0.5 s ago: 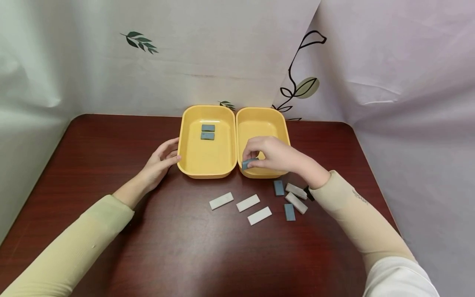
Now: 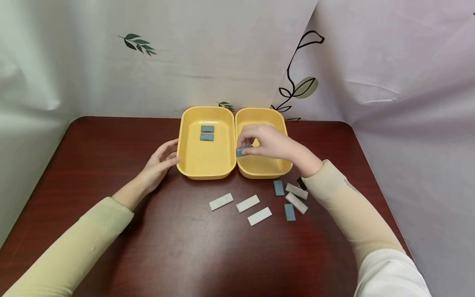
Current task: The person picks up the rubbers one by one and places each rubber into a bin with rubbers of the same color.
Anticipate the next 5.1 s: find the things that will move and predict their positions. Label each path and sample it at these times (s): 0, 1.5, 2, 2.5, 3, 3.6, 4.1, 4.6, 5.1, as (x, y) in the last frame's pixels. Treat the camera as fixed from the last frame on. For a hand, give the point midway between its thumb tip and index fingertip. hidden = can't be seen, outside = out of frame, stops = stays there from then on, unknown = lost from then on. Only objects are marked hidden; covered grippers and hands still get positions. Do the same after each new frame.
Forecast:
blue rectangular eraser: (244, 151) (224, 130) (217, 133) (213, 137) (210, 140) (208, 144) stops
right hand: (238, 152) (217, 128) (209, 130) (205, 134) (202, 136) (199, 142) stops

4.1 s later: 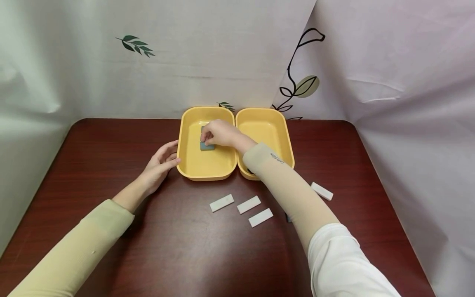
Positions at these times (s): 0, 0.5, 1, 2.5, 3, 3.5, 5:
right hand: (199, 143) (199, 144) (199, 146) (199, 147) (199, 146) (199, 145) (211, 132)

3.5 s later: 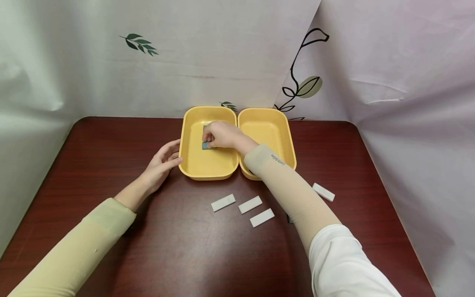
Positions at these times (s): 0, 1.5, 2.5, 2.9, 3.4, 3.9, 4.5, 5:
right hand: (201, 144) (213, 132) (248, 157) (260, 169) (264, 185) (276, 194) (288, 197) (288, 192)

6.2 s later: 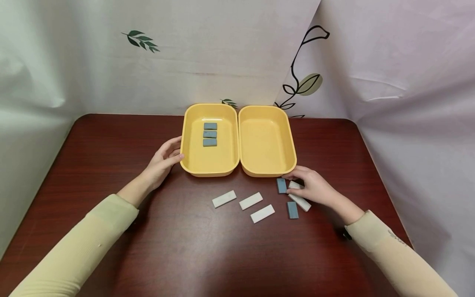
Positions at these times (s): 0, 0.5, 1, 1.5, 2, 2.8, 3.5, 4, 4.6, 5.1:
blue rectangular eraser: (282, 186) (281, 187) (282, 187) (282, 188) (282, 191) (275, 192) (271, 188) (263, 184) (252, 177) (243, 170)
right hand: (283, 186) (282, 188) (283, 189) (282, 188) (281, 191) (274, 194) (267, 189) (260, 185) (249, 178) (240, 171)

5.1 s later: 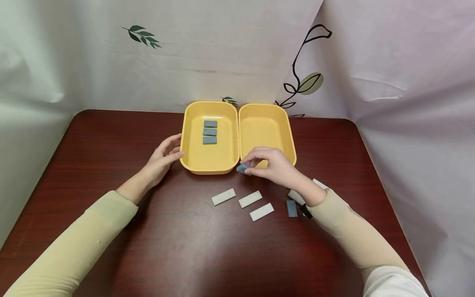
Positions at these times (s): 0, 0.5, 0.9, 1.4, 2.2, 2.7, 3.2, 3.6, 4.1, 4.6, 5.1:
blue rectangular eraser: (243, 168) (235, 161) (230, 157) (224, 152) (218, 148) (215, 148) (213, 147) (211, 148) stops
right hand: (240, 169) (231, 161) (225, 157) (217, 150) (211, 145) (208, 145) (203, 144) stops

